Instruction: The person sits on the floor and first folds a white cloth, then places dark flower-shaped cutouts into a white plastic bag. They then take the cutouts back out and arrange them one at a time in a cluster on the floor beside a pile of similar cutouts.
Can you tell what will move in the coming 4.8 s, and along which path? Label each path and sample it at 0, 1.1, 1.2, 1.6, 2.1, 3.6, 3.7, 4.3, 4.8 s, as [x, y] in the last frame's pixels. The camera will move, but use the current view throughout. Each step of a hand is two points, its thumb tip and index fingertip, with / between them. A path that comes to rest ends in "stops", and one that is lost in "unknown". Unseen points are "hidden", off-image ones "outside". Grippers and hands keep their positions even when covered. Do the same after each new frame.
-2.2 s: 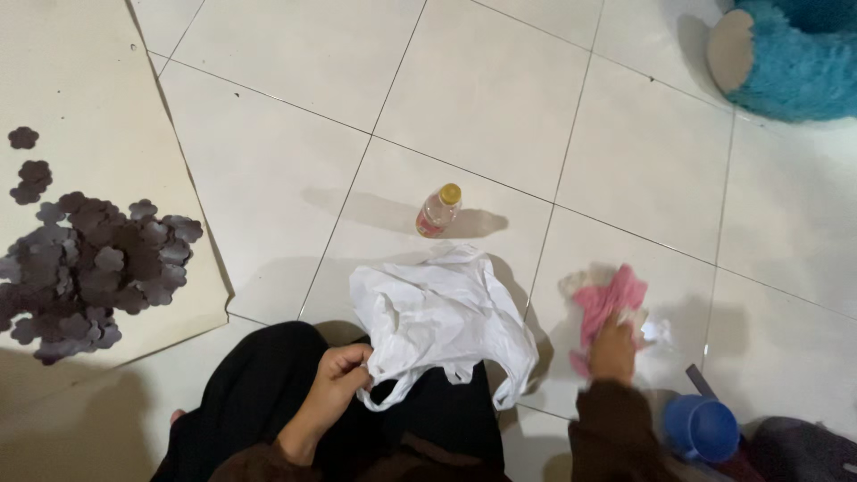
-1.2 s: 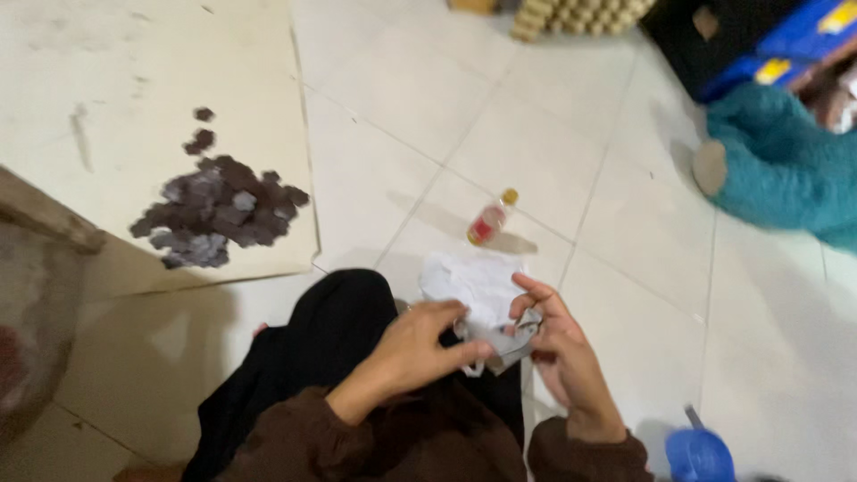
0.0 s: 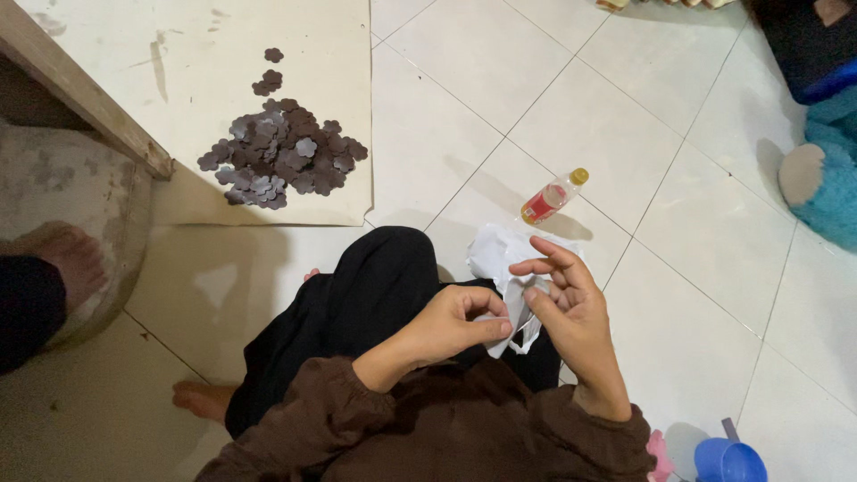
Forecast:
small grey-white cloth: [516, 305] [479, 288] [484, 289] [485, 300] [543, 325] [527, 326] [521, 328] [520, 318] [494, 296]
left hand: [512, 327]/[510, 326] [469, 296]/[480, 280] [476, 309]/[486, 275] [479, 307]/[485, 283] [488, 307]/[499, 306] [498, 323]/[500, 311] [490, 313]/[496, 300] [496, 306]/[493, 303] [496, 300]/[489, 280]
right hand: [530, 293]/[534, 242] [543, 305]/[487, 318] [526, 300]/[500, 295] [514, 295]/[501, 289] [543, 322]/[545, 317] [548, 334]/[562, 314] [550, 332]/[558, 314] [546, 332]/[544, 292] [530, 299]/[507, 266]

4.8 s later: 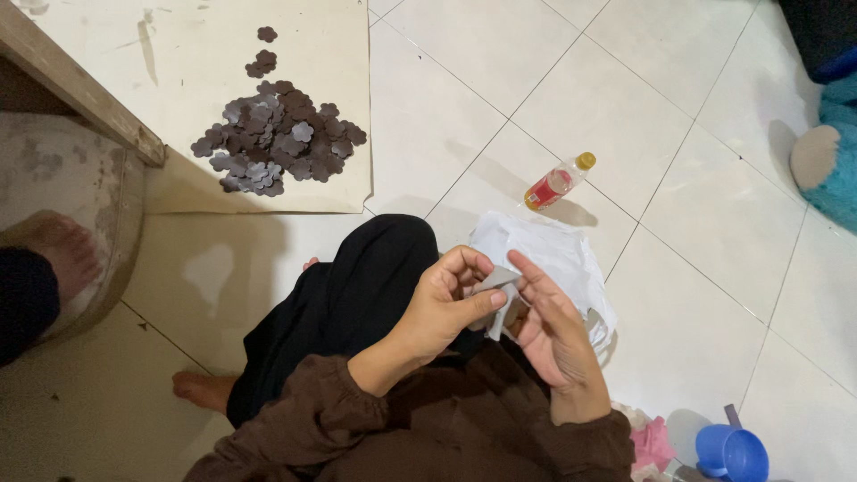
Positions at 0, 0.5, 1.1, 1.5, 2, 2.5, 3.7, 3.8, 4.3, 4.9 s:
small grey-white cloth: [498, 291] [504, 288] [543, 295] [509, 277] [514, 279] [519, 291] [516, 290] [513, 289] [540, 265] [510, 274]
left hand: [501, 296]/[493, 274] [488, 280]/[482, 250] [498, 291]/[510, 279] [497, 285]/[512, 269] [506, 280]/[517, 273] [507, 282]/[516, 272] [512, 288]/[505, 276] [510, 283]/[500, 271] [490, 265]/[484, 258] [509, 280]/[518, 283]
right hand: [538, 294]/[512, 258] [541, 292]/[542, 256] [527, 284]/[538, 257] [563, 301]/[581, 261] [532, 299]/[537, 296] [531, 303]/[526, 279] [569, 298]/[555, 267] [559, 290]/[548, 251] [546, 273]/[568, 241] [515, 309]/[517, 281]

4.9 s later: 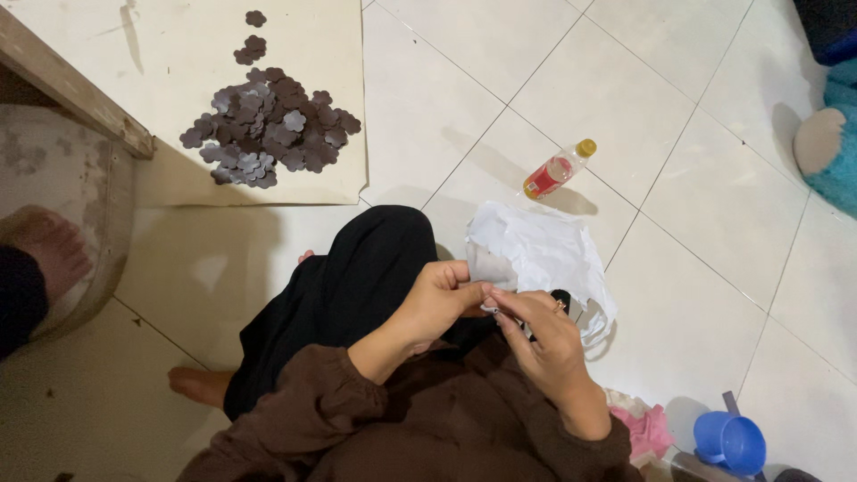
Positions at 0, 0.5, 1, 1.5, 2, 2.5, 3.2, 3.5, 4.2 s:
small grey-white cloth: [491, 278] [504, 287] [504, 285] [506, 290] [511, 283] [508, 295] [518, 303] [517, 291] [526, 294]
left hand: [491, 284]/[501, 287] [495, 301]/[509, 301] [491, 298]/[512, 296] [503, 301]/[528, 291] [516, 312]/[524, 266] [493, 290]/[501, 285] [508, 314]/[512, 296] [516, 296]/[513, 279] [513, 287]/[517, 279]
right hand: [497, 315]/[497, 287] [509, 309]/[532, 295] [494, 319]/[501, 303] [506, 310]/[522, 295] [519, 299]/[531, 300] [521, 305]/[522, 298] [529, 311]/[535, 297] [539, 291]/[541, 289] [538, 304]/[541, 290]

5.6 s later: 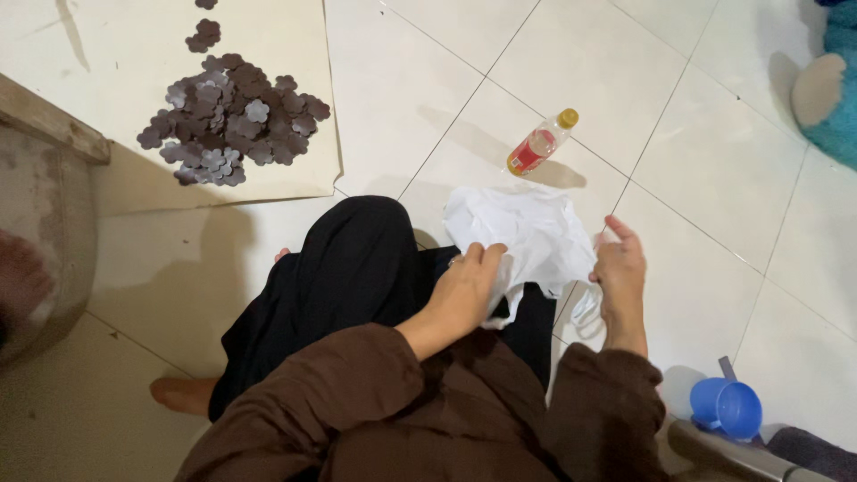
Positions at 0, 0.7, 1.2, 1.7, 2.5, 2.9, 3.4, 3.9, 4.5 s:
white plastic bag: [525, 244] [559, 231] [546, 278] [608, 340] [565, 236] [538, 205] [537, 178] [541, 156] [622, 209]
first handful of dark flower cutouts: hidden hidden hidden hidden hidden hidden [487, 215] [454, 209] [454, 209]
left hand: [488, 285]/[502, 244] [464, 215]/[461, 183] outside outside [455, 295]/[471, 283] stops
right hand: [598, 237]/[607, 214] [634, 219]/[637, 242] [617, 272]/[622, 274] [563, 311]/[571, 313] [602, 206]/[623, 194] [580, 159]/[599, 162] [571, 134]/[598, 140] [594, 121]/[618, 134] [646, 251]/[658, 227]

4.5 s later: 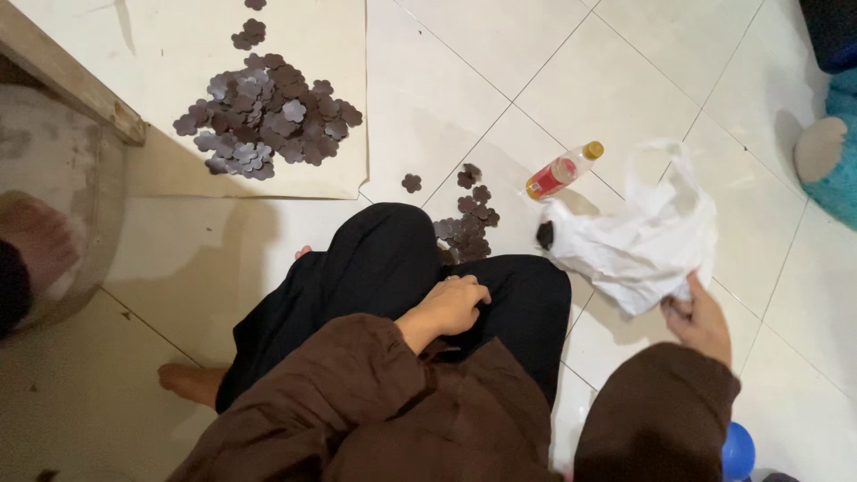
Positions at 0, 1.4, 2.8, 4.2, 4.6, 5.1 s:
white plastic bag: [640, 244] [696, 268] [616, 286] [616, 286] [620, 311] [627, 308]
first handful of dark flower cutouts: [473, 225] [473, 225] [487, 213] [500, 204] [637, 267] [616, 271]
left hand: [471, 312]/[486, 302] [475, 310]/[488, 300] [489, 217]/[498, 205] [522, 201]/[517, 194] [660, 262]/[657, 251] [651, 279]/[672, 246]
right hand: [661, 286]/[673, 264] [774, 319]/[785, 308] [629, 311]/[627, 296] [659, 323]/[672, 309] [661, 325]/[661, 323] [673, 327]/[676, 307]

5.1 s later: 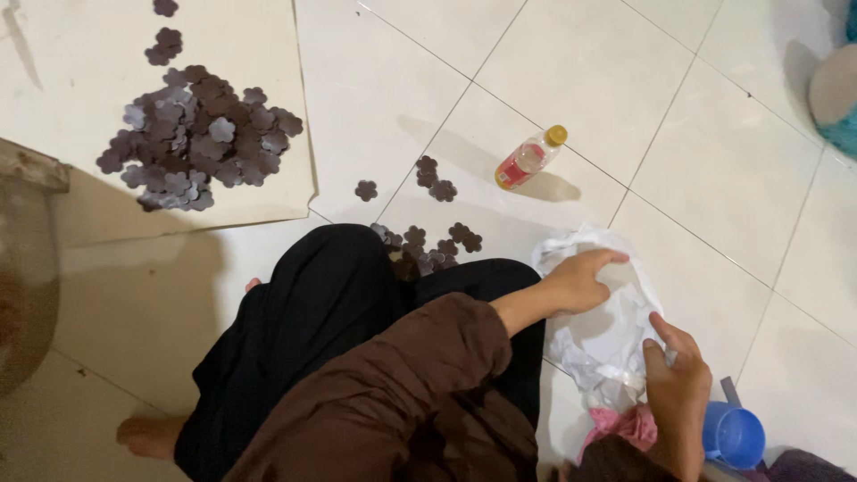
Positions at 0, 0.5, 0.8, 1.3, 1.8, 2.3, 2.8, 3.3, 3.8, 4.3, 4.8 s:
white plastic bag: [600, 321] [602, 320] [599, 316] [596, 307] [591, 299] [588, 299] [584, 298] [584, 303] [588, 320] [592, 318] [527, 305]
small grey-white cloth: hidden [681, 359] [673, 354] [667, 347] [657, 343] [658, 343] hidden hidden hidden hidden hidden
second handful of dark flower cutouts: [423, 249] [423, 249] [427, 252] [453, 238] [454, 230] [418, 236] [427, 236] [421, 239] [584, 275] hidden hidden
left hand: [619, 295]/[643, 252] [504, 232]/[510, 194] [393, 277]/[398, 262] [449, 238]/[424, 195] [469, 251]/[450, 187] [447, 236]/[450, 206] [425, 252]/[428, 219] [425, 219]/[427, 215] [602, 285]/[603, 273] [607, 346]/[591, 328] [482, 171]/[471, 168]
right hand: [650, 342]/[653, 316] [660, 345]/[665, 319] [652, 340]/[658, 313] [643, 335]/[653, 308] [633, 330]/[645, 308] [632, 328]/[644, 307] [622, 326]/[635, 301] [628, 329]/[640, 305] [635, 331]/[646, 309] [646, 342]/[659, 327] [446, 415]/[431, 396]

